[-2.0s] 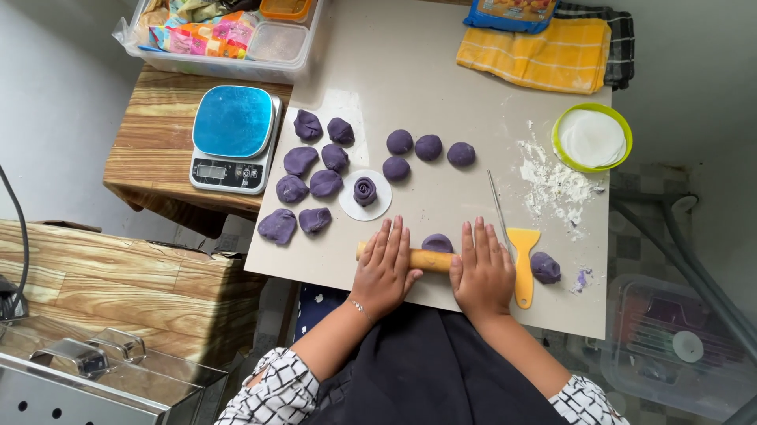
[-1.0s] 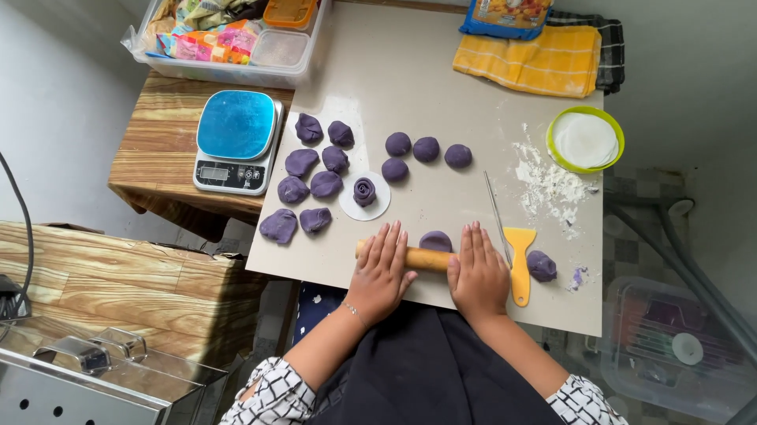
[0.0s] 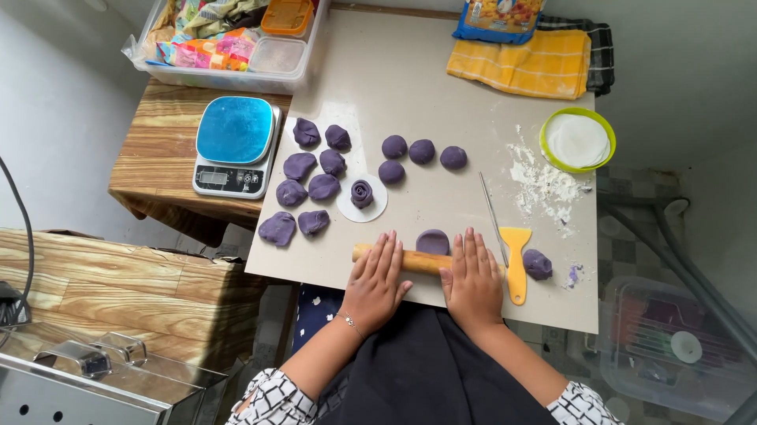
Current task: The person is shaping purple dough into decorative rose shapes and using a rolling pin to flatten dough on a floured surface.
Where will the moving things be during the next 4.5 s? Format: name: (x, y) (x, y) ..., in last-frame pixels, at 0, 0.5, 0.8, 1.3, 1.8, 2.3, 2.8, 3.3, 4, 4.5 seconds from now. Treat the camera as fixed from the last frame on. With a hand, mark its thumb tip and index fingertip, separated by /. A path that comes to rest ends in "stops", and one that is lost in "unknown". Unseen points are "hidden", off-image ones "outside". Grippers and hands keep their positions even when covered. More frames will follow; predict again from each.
wooden rolling pin: (426, 262) (431, 228) (431, 231) (427, 249) (422, 239) (413, 239) stops
purple dough rose on white paper circle: (362, 195) (362, 195) (362, 195) (362, 195) (362, 195) (362, 195) (362, 195) (363, 177) (365, 162) (363, 160)
purple dough ball: (392, 172) (392, 172) (392, 172) (392, 172) (392, 172) (392, 172) (387, 174) (393, 175) (412, 183) (418, 185)
left hand: (413, 284)/(401, 245) (421, 213)/(402, 185) (420, 220)/(406, 194) (416, 248)/(407, 220) (373, 242)/(357, 216) (357, 235)/(351, 218) (365, 233)/(356, 213) (368, 220)/(355, 198) (369, 203)/(356, 183) (368, 203)/(356, 182)
right hand: (443, 269)/(456, 237) (449, 201)/(462, 168) (448, 208)/(464, 176) (443, 251)/(456, 220) (443, 230)/(453, 203) (409, 207)/(405, 202) (379, 187)/(378, 160) (394, 188)/(390, 164) (396, 159)/(391, 145) (394, 159)/(384, 142)

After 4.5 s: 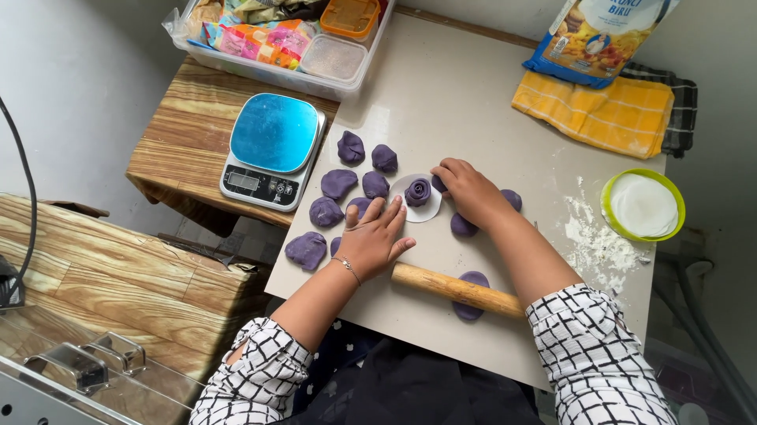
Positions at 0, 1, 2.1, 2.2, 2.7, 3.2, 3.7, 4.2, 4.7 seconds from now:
wooden rolling pin: (464, 292) (464, 292) (483, 300) (480, 301) (484, 287) (478, 294) (477, 294) (478, 284) (475, 294)
purple dough rose on white paper circle: (418, 194) (430, 161) (439, 155) stops
purple dough ball: (440, 182) (484, 162) (493, 166) stops
left hand: (414, 241)/(401, 211) (438, 210)/(415, 176) (449, 301)/(449, 274) (445, 301)/(442, 273) (475, 261)/(461, 223) (461, 284)/(449, 246) (461, 283)/(447, 241) (463, 270)/(447, 235) (463, 302)/(440, 252)
right hand: (445, 193)/(437, 172) (457, 193)/(449, 180) (511, 317)/(520, 296) (505, 319)/(520, 299) (524, 276)/(535, 249) (509, 290)/(523, 261) (504, 289)/(528, 263) (504, 277)/(526, 248) (497, 301)/(522, 270)

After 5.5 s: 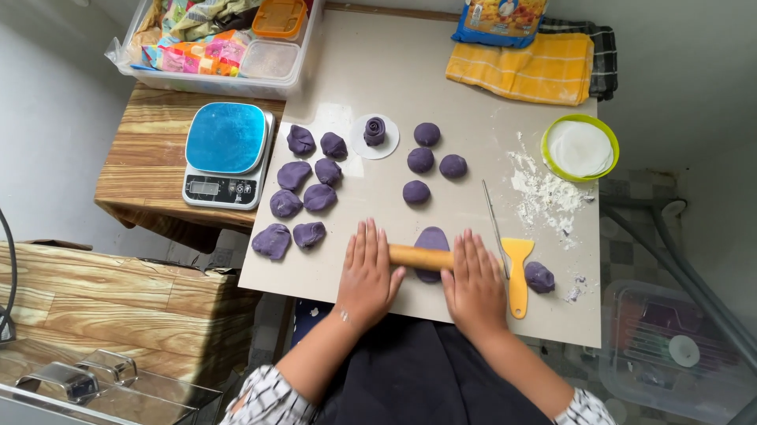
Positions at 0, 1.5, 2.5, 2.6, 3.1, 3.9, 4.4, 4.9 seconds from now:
wooden rolling pin: (422, 259) (428, 256) (422, 260) (426, 246) (422, 256) (427, 230) (423, 261) (423, 248)
left hand: (405, 269)/(382, 232) (407, 250)/(391, 218) (407, 266)/(385, 229) (409, 237)/(389, 205) (405, 269)/(385, 232) (408, 212)/(389, 184) (388, 255)/(381, 256) (391, 202)/(389, 185)
right hand: (443, 273)/(456, 239) (451, 260)/(461, 226) (446, 272)/(456, 236) (451, 242)/(463, 211) (450, 267)/(460, 233) (452, 211)/(471, 181) (455, 268)/(465, 238) (456, 204)/(470, 180)

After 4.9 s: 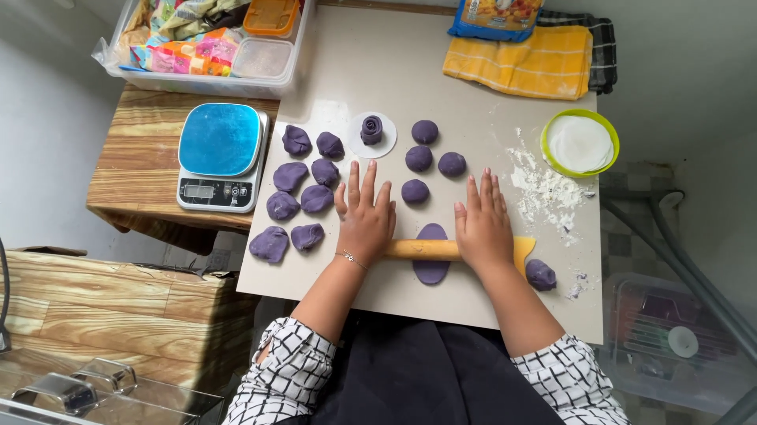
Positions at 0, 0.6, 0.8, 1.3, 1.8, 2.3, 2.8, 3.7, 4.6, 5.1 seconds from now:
wooden rolling pin: (425, 249) (427, 267) (426, 253) (425, 272) (431, 238) (424, 264) (427, 247) (426, 250) (422, 254) (425, 230)
left hand: (392, 203)/(389, 186) (395, 239)/(392, 221) (391, 210)/(385, 198) (401, 278)/(386, 242) (408, 209)/(383, 179) (404, 268)/(384, 233) (407, 237)/(385, 209) (408, 253)/(385, 219) (402, 269)/(386, 232) (406, 225)/(388, 189)
right hand: (457, 204)/(471, 179) (458, 248)/(469, 218) (464, 216)/(477, 187) (453, 277)/(461, 244) (463, 203)/(473, 176) (449, 268)/(463, 235) (455, 231)/(467, 207) (457, 252)/(470, 224) (452, 264)/(466, 237) (456, 218)/(477, 195)

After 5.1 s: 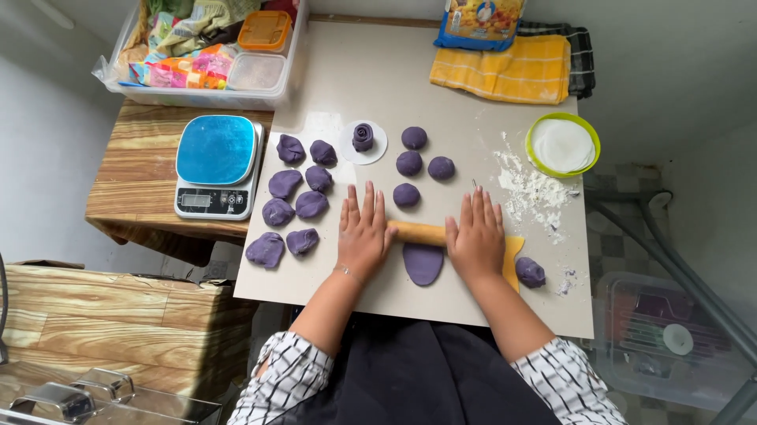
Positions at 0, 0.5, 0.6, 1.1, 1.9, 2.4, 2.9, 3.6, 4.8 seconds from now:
wooden rolling pin: (418, 233) (413, 261) (414, 253) (413, 247) (418, 247) (418, 243) (412, 268) (412, 267) (417, 230)
left hand: (399, 228)/(380, 193) (391, 291)/(374, 253) (395, 276)/(376, 238) (398, 264)/(375, 229) (394, 242)/(380, 218) (399, 239)/(380, 210) (397, 295)/(378, 256) (397, 296)/(376, 255) (400, 225)/(371, 193)
right hand: (447, 220)/(466, 197) (442, 293)/(455, 258) (443, 269)/(458, 237) (447, 252)/(457, 226) (446, 255)/(456, 228) (446, 230)/(458, 207) (439, 297)/(454, 262) (434, 302)/(452, 258) (449, 216)/(465, 192)

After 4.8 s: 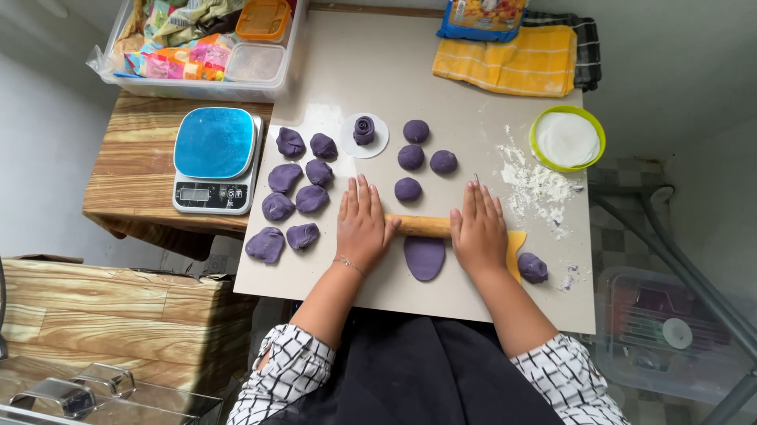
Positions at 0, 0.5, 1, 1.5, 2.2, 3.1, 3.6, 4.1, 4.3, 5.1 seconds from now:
wooden rolling pin: (420, 226) (416, 256) (418, 242) (418, 235) (421, 240) (422, 240) (419, 262) (418, 253) (417, 266) (415, 265)
left hand: (402, 220)/(373, 188) (398, 292)/(371, 248) (401, 262)/(374, 223) (404, 246)/(376, 214) (399, 245)/(378, 222) (387, 218)/(381, 181) (394, 253)/(378, 227) (395, 238)/(381, 216) (397, 266)/(378, 235) (394, 268)/(371, 236)
right hand: (452, 212)/(469, 187) (450, 284)/(464, 250) (448, 257)/(461, 227) (447, 233)/(465, 208) (445, 243)/(466, 224) (450, 219)/(462, 197) (443, 272)/(459, 241) (441, 253)/(454, 226) (436, 289)/(457, 253) (438, 288)/(453, 251)

